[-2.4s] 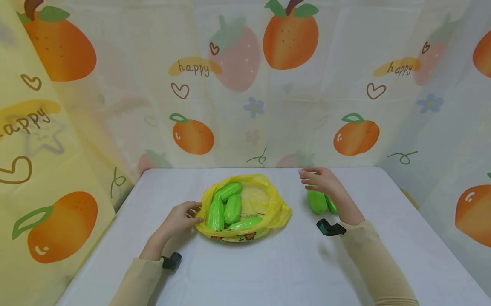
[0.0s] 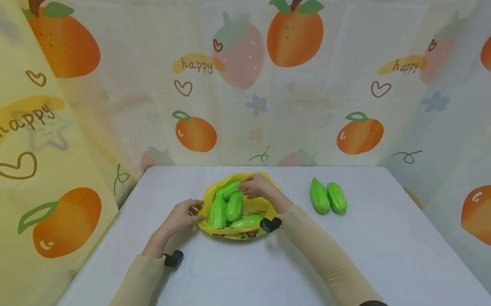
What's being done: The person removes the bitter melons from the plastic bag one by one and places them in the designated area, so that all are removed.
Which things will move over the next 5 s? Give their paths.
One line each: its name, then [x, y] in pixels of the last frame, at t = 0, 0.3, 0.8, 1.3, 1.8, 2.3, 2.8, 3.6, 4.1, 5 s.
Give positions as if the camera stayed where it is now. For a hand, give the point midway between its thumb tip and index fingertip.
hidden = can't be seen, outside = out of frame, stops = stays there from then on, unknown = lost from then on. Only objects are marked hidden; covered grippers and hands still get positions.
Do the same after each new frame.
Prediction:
green bitter melon: [235, 207] [235, 207] [235, 207] [234, 208] [234, 208] [234, 209] [233, 209] [235, 208] [237, 205] [243, 191]
right hand: [235, 184] [236, 184] [238, 189] [236, 194] [234, 198] [233, 199] [232, 201] [233, 200] [233, 199] [241, 183]

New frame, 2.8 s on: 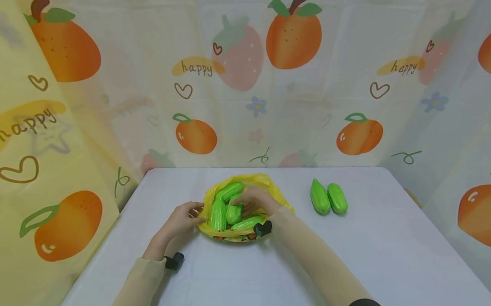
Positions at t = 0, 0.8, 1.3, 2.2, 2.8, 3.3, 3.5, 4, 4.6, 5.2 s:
green bitter melon: [234, 211] [235, 210] [238, 207] [244, 193] [253, 188] [265, 185] [271, 184] [285, 183] [299, 180] [314, 180]
right hand: [233, 203] [233, 202] [233, 201] [241, 184] [251, 180] [263, 177] [267, 177] [281, 175] [298, 172] [312, 172]

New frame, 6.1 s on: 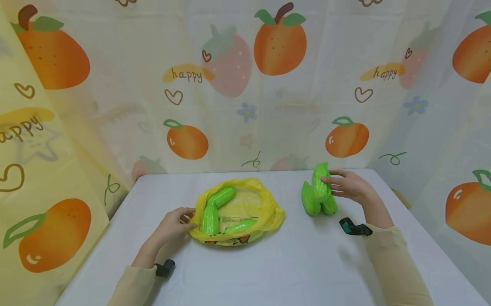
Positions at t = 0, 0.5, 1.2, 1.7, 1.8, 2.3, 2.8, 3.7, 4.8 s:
green bitter melon: [321, 183] [330, 184] [341, 188] [347, 193] [348, 193] [350, 197] [349, 200] [344, 201] [343, 199]
right hand: [319, 175] [328, 176] [338, 183] [344, 187] [345, 188] [347, 193] [346, 196] [341, 196] [342, 196]

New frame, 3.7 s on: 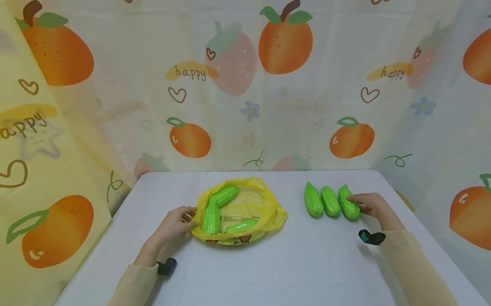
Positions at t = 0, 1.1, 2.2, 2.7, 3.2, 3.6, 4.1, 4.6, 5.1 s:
right hand: [345, 198] [345, 198] [348, 198] [355, 197] [357, 189] [349, 182] [329, 183] [305, 184] [281, 193]

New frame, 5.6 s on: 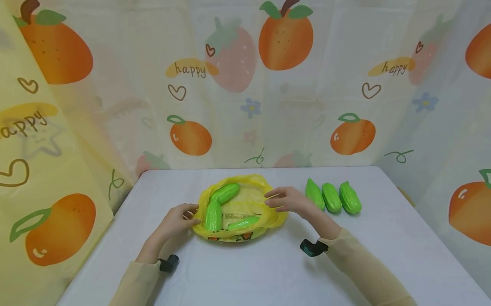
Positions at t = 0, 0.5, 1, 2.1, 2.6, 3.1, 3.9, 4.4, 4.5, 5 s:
green bitter melon: [243, 224] [243, 224] [243, 224] [236, 222] [232, 220] [230, 220] [229, 220] [227, 220] [227, 220] [231, 219]
right hand: [261, 199] [252, 209] [255, 217] [244, 211] [237, 208] [232, 210] [226, 214] [225, 214] [226, 213] [230, 211]

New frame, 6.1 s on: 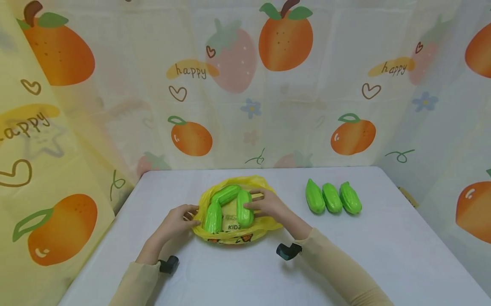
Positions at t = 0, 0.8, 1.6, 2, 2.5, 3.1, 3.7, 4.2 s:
green bitter melon: [245, 209] [259, 208] [280, 212] [289, 218] [298, 224] [310, 229] [319, 234] [324, 235]
right hand: [242, 198] [256, 198] [277, 202] [285, 208] [294, 213] [307, 219] [316, 224] [321, 225]

